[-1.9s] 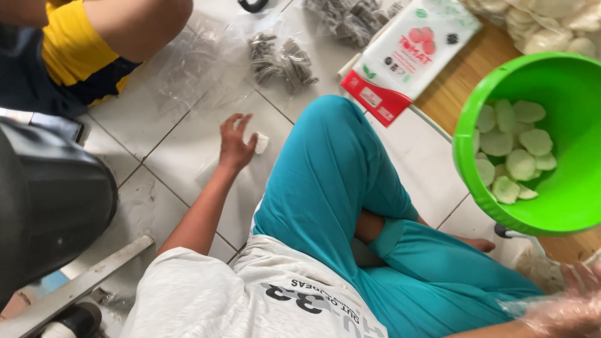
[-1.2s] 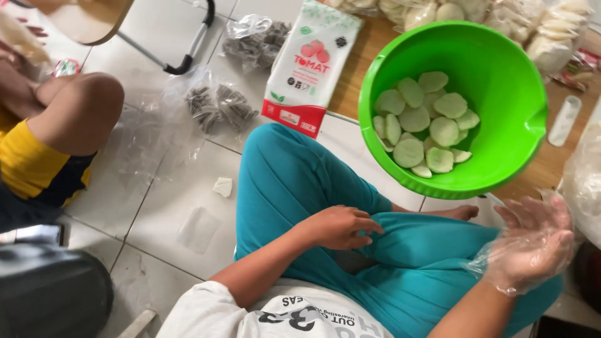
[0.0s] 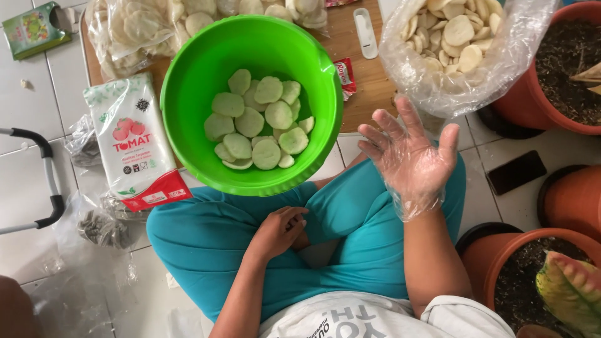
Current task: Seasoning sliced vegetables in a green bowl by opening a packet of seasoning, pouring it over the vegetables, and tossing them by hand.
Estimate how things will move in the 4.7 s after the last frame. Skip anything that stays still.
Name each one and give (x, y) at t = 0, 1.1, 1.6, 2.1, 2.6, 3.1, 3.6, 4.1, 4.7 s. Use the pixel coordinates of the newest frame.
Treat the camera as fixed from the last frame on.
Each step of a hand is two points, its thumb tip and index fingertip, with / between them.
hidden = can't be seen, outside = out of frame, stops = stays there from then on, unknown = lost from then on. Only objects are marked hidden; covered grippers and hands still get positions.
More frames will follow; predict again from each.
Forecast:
green plastic bowl: (252, 105) (301, 112) (276, 171) (254, 125) (252, 126) (244, 115) (235, 90) (229, 83) (251, 81)
batch of pale vegetable slices: (259, 120) (301, 123) (280, 181) (247, 129) (248, 125) (236, 92) (226, 80) (241, 84) (256, 85)
left hand: (303, 222)/(308, 212) (212, 161)/(175, 131) (164, 207)/(164, 179) (122, 172)/(123, 143) (123, 176)/(120, 147) (114, 190)/(98, 157) (119, 181)/(90, 154) (124, 160)/(106, 132) (138, 141)/(128, 110)
right hand: (455, 127)/(400, 100) (348, 116)/(355, 94) (339, 159)/(351, 140) (332, 114)/(336, 102) (329, 123)/(331, 101) (338, 122)/(341, 93) (350, 120)/(355, 80) (352, 100)/(352, 64) (375, 90)/(372, 56)

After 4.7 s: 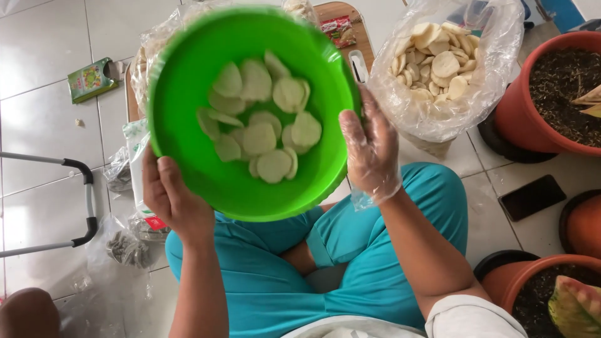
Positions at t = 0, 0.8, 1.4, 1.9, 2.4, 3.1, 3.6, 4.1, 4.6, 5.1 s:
green plastic bowl: (254, 115) (252, 134) (247, 134) (238, 117) (253, 133) (258, 136) (245, 123) (229, 113) (239, 114) (248, 128)
batch of pale vegetable slices: (261, 117) (241, 124) (233, 120) (226, 114) (260, 151) (264, 153) (247, 130) (214, 112) (231, 118) (244, 137)
left hand: (159, 162)/(153, 138) (166, 172)/(161, 148) (165, 180)/(155, 155) (151, 193)/(125, 165) (184, 168)/(171, 150) (195, 164)/(183, 149) (176, 187)/(153, 168) (168, 191)/(132, 173) (172, 185)/(147, 167) (173, 176)/(156, 157)
right hand: (349, 118)/(349, 91) (335, 117)/(337, 94) (328, 122)/(338, 101) (336, 132)/(351, 92) (326, 132)/(331, 88) (322, 144)/(312, 114) (327, 135)/(334, 115) (325, 128)/(331, 100) (336, 129)/(341, 98) (328, 131)/(336, 102)

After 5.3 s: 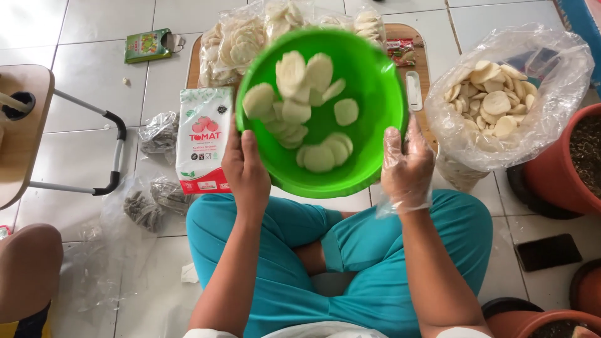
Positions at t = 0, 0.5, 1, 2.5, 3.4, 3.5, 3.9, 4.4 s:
green plastic bowl: (322, 113) (320, 107) (317, 98) (311, 121) (312, 123) (311, 125) (304, 124) (305, 129)
batch of pale vegetable slices: (303, 110) (309, 93) (311, 100) (302, 108) (305, 139) (308, 140) (304, 145) (296, 149)
left hand: (242, 137)/(231, 117) (239, 135)/(225, 112) (234, 141)/(215, 116) (222, 167)/(215, 142) (251, 140)/(247, 127) (252, 142)/(248, 129) (247, 151)/(242, 132) (244, 154)/(240, 135)
right hand: (393, 132)/(405, 110) (397, 131)/(409, 108) (398, 131)/(408, 111) (388, 158)/(400, 134) (363, 125)/(375, 104) (329, 119)/(346, 94) (286, 134)/(300, 118) (293, 176)/(284, 129)

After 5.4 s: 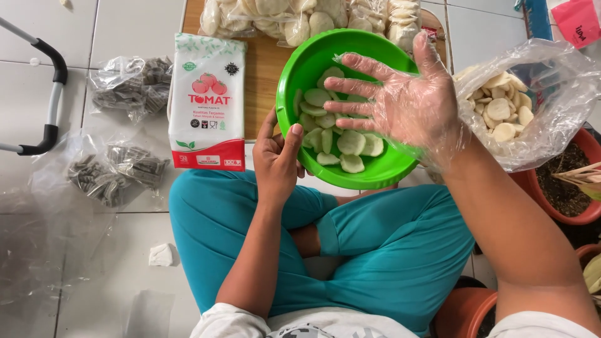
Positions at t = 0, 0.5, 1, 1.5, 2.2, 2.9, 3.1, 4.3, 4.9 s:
left hand: (297, 127)/(286, 103) (298, 127)/(287, 103) (298, 126)/(287, 103) (289, 124)/(280, 103) (349, 117)/(349, 111) (364, 125)/(365, 107) (373, 122)/(368, 125) (394, 174)/(386, 168) (302, 123)/(286, 87)
right hand: (423, 39)/(341, 61) (456, 38)/(352, 44) (490, 40)/(363, 40) (429, 43)/(364, 50) (437, 84)/(365, 89) (445, 113)/(369, 111) (445, 121)/(366, 118) (370, 93)/(358, 86) (335, 121)/(326, 96)

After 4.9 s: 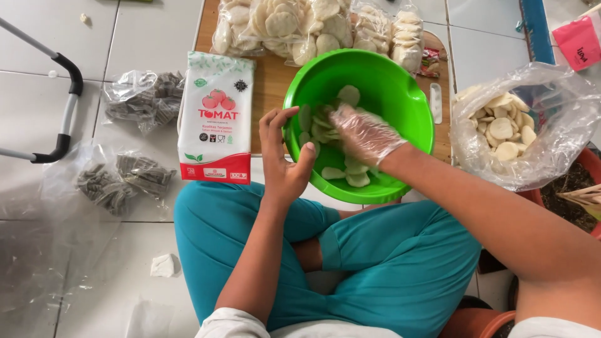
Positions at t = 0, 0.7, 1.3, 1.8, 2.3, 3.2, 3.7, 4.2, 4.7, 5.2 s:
green plastic bowl: (359, 126) (355, 128) (353, 126) (354, 125) (355, 127) (357, 131) (354, 129) (357, 131) (353, 125) (345, 127)
batch of pale vegetable slices: (338, 136) (344, 132) (348, 141) (346, 137) (335, 140) (351, 136) (336, 138) (346, 148) (338, 132) (332, 139)
left hand: (309, 142)/(295, 108) (301, 145)/(289, 109) (298, 142)/(286, 110) (298, 140)/(286, 110) (300, 140)/(288, 112) (304, 145)/(282, 111) (304, 145)/(285, 106) (303, 146)/(284, 105) (303, 144)/(283, 104) (291, 144)/(271, 107)
right hand: (340, 139)/(332, 115) (358, 149)/(350, 119) (334, 122)/(348, 115) (354, 139)/(348, 111) (318, 148)/(317, 110) (358, 141)/(355, 109) (319, 160)/(317, 113) (345, 156)/(358, 157) (337, 133)/(351, 122) (404, 121)/(427, 109)

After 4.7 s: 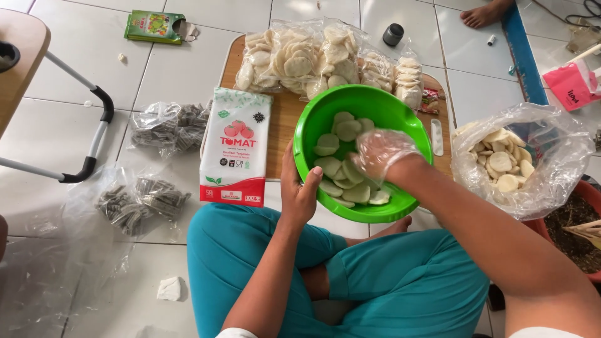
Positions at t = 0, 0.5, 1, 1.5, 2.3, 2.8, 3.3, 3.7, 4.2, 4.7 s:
green plastic bowl: (362, 153) (355, 156) (357, 191) (385, 182) (404, 171) (387, 175) (357, 183) (384, 195) (400, 177) (386, 186)
batch of pale vegetable slices: (348, 160) (345, 164) (363, 202) (376, 181) (400, 168) (381, 174) (376, 199) (370, 202) (392, 172) (387, 198)
left hand: (319, 169)/(301, 133) (307, 168)/(290, 136) (311, 182)/(298, 158) (332, 173)/(321, 151) (336, 187)/(328, 150) (325, 185)/(321, 153) (297, 200)/(302, 183) (318, 201)/(312, 170) (328, 207)/(309, 161) (321, 192)/(306, 157)
right hand: (347, 160)/(360, 151) (409, 150)/(429, 140) (424, 201)/(423, 193) (452, 191)/(449, 186) (474, 205)/(477, 179) (451, 197)/(456, 173) (432, 210)/(439, 192) (448, 219)/(447, 203) (453, 207)/(446, 190) (452, 207)/(451, 188)

